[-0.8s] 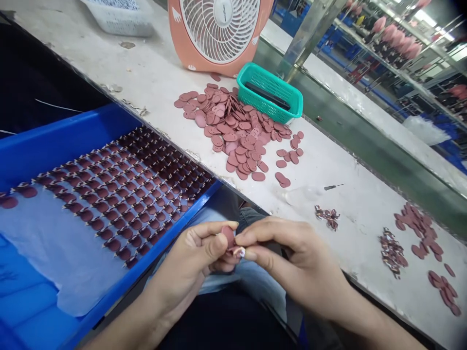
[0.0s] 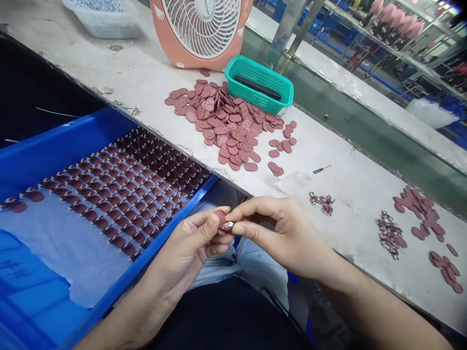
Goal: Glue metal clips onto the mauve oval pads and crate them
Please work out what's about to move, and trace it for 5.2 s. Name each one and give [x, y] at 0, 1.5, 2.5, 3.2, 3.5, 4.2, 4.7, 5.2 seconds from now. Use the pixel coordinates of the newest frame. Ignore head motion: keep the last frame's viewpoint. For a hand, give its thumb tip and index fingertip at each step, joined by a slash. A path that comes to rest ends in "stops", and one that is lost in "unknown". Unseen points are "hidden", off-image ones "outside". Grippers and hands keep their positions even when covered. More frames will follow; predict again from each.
mauve oval pad: [220, 220] [209, 198] [14, 201] [32, 204] [29, 202] [47, 198] stops
small metal clip: [227, 227] [202, 210] outside [19, 200] [17, 198] [41, 193] stops
translucent glue bottle with needle tip: [293, 181] [293, 181] [293, 181] [293, 181] [293, 181] [298, 181] [274, 188] [269, 204]
mauve oval pad: hidden hidden hidden hidden hidden [223, 165] [238, 194] [239, 213]
left hand: [226, 217]/[229, 214] [190, 212]/[192, 210] [17, 194]/[15, 200] [43, 198]/[31, 203] [33, 188]/[20, 194] [217, 174]/[223, 163] [237, 192]/[239, 193] [247, 224]/[237, 204]
right hand: [232, 226]/[222, 224] [212, 214]/[204, 204] unknown

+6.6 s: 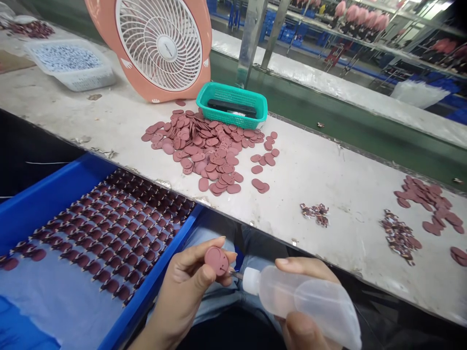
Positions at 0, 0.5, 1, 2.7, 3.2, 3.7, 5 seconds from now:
translucent glue bottle with needle tip: hidden hidden [315, 292] [264, 199] stops
mauve oval pad: [216, 261] [215, 261] [216, 261] hidden hidden [226, 269] [216, 310]
small metal clip: hidden hidden hidden hidden hidden [311, 202] [225, 333]

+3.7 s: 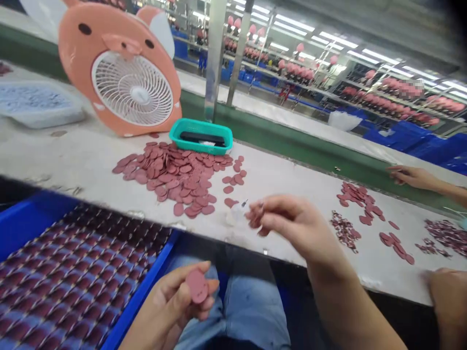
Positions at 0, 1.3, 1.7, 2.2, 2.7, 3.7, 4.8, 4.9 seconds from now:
mauve oval pad: [196, 286] [187, 330] [184, 330] [181, 325] [177, 321] [162, 292] hidden hidden
small metal clip: [255, 215] [194, 343] [192, 345] [188, 339] [182, 335] [164, 307] hidden hidden
left hand: [196, 280]/[203, 265] [190, 328]/[208, 318] [188, 328]/[205, 319] [184, 324]/[206, 316] [179, 318]/[197, 327] [140, 303]/[172, 284] unknown
right hand: [259, 217]/[253, 212] [204, 347]/[188, 348] outside [193, 346]/[180, 349] [189, 338]/[174, 343] [173, 311]/[162, 305] [181, 295]/[170, 299] [184, 293]/[172, 296]

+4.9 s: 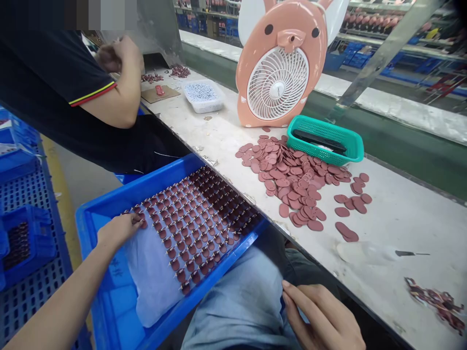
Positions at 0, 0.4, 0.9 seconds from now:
mauve oval pad: hidden [142, 223] [155, 223]
small metal clip: hidden [138, 219] [154, 219]
right hand: [291, 293]/[285, 290] [293, 290]/[288, 287] [389, 284]/outside

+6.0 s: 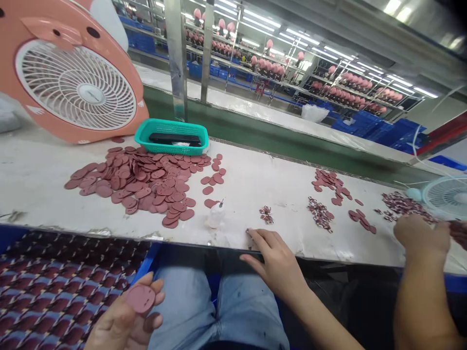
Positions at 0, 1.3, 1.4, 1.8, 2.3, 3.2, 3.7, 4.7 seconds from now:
mauve oval pad: hidden [140, 336] [141, 335] [140, 337] [139, 339] outside outside [72, 323]
small metal clip: [250, 236] [149, 331] [148, 335] [142, 344] outside outside outside outside
right hand: [246, 248]/[247, 231] [163, 329]/[151, 334] [162, 330]/[152, 334] [162, 333]/[148, 339] [160, 341]/outside [149, 346]/outside outside/[121, 329] [100, 334]/[74, 340]

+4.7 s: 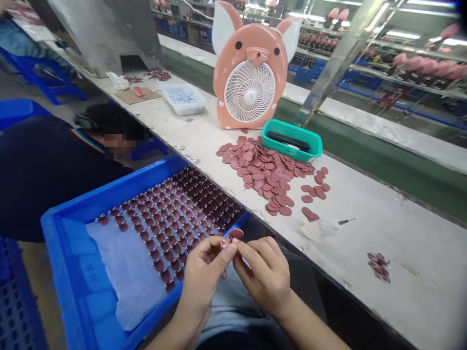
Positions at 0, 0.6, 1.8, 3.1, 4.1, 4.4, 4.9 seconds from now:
translucent glue bottle with needle tip: [323, 228] [323, 228] [323, 228] [352, 229] [411, 337] [401, 335] [385, 332]
mauve oval pad: [236, 234] [125, 234] [140, 234] stops
small metal clip: [226, 242] [118, 232] [138, 230] stops
mauve oval pad: hidden hidden hidden [301, 213] [284, 265] stops
left hand: [238, 244]/[230, 248] [132, 228]/[125, 233] [244, 216]/[246, 201] [302, 207]/[301, 210] [291, 266]/[280, 252] [293, 273]/[281, 255] [291, 272]/[281, 256]
right hand: [238, 251]/[232, 244] [257, 273]/[248, 272] [319, 241]/[340, 227] [329, 225]/[326, 223] outside/[375, 297] unknown

